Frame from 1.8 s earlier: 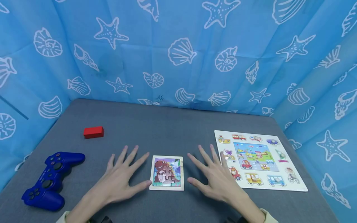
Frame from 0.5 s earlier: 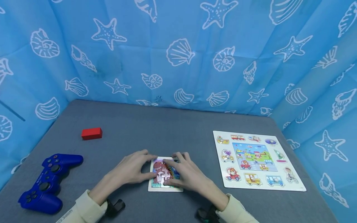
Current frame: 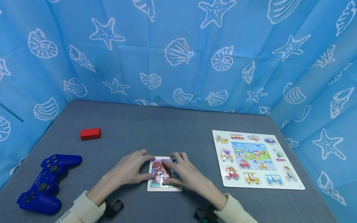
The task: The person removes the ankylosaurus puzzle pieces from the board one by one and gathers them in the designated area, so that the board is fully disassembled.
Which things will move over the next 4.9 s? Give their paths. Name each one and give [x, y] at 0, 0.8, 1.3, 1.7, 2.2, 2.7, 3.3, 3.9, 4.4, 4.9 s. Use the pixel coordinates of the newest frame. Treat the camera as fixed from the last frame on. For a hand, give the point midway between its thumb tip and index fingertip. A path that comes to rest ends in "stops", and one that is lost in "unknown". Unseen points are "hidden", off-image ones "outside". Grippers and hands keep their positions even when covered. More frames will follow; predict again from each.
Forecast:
left hand: [158, 168] [158, 169] [158, 168] [159, 171] [159, 171] [159, 171] [164, 187] [161, 190] [161, 191] [157, 177]

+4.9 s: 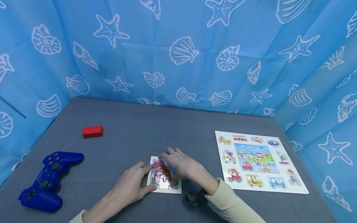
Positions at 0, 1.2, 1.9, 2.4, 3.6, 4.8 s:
purple corner piece with red tail club: [157, 165] [157, 163] [156, 163] [156, 164] [156, 164] [162, 154]
left hand: [159, 177] [159, 182] [159, 183] [157, 185] stops
right hand: [167, 173] [160, 162] [159, 163] [157, 164] [159, 164] [165, 156]

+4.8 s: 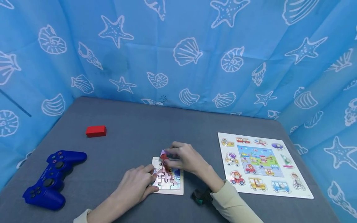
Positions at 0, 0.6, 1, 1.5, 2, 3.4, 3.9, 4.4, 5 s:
purple corner piece with red tail club: [164, 155] [181, 146] [188, 151] [185, 153] stops
right hand: [167, 157] [186, 148] [192, 152] [189, 154] [189, 153] [163, 167] stops

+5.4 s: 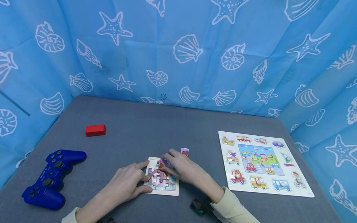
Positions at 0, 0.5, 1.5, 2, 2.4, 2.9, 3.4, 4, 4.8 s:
purple edge piece with spiky red back: [162, 164] [162, 164] [161, 164] [164, 163] [168, 161] [168, 162] [171, 155] [169, 160] [189, 155]
right hand: [164, 164] [165, 164] [164, 165] [166, 164] [169, 163] [169, 164] [171, 159] [170, 161] [192, 155]

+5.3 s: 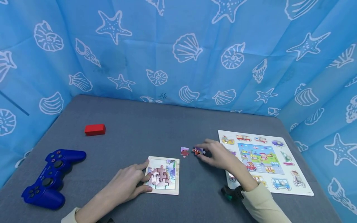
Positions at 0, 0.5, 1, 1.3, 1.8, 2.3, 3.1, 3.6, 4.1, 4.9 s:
blue and green corner puzzle piece: [172, 165] [172, 165] [172, 165] [172, 165] [172, 165] [172, 165] [171, 166] [173, 166] [175, 165] [207, 154]
right hand: [200, 152] [197, 152] [196, 152] [194, 151] [182, 158] [171, 165] [171, 166] [174, 166] [179, 164] [210, 153]

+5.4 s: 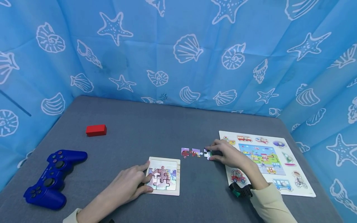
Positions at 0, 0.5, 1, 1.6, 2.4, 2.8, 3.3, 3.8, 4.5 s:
left hand: [155, 187] [156, 185] [159, 185] [158, 189] [156, 187] [155, 190] [154, 191] [151, 194] [150, 192]
right hand: [210, 154] [208, 152] [191, 158] [168, 168] [156, 175] [155, 174] [156, 173] [158, 173] [161, 177]

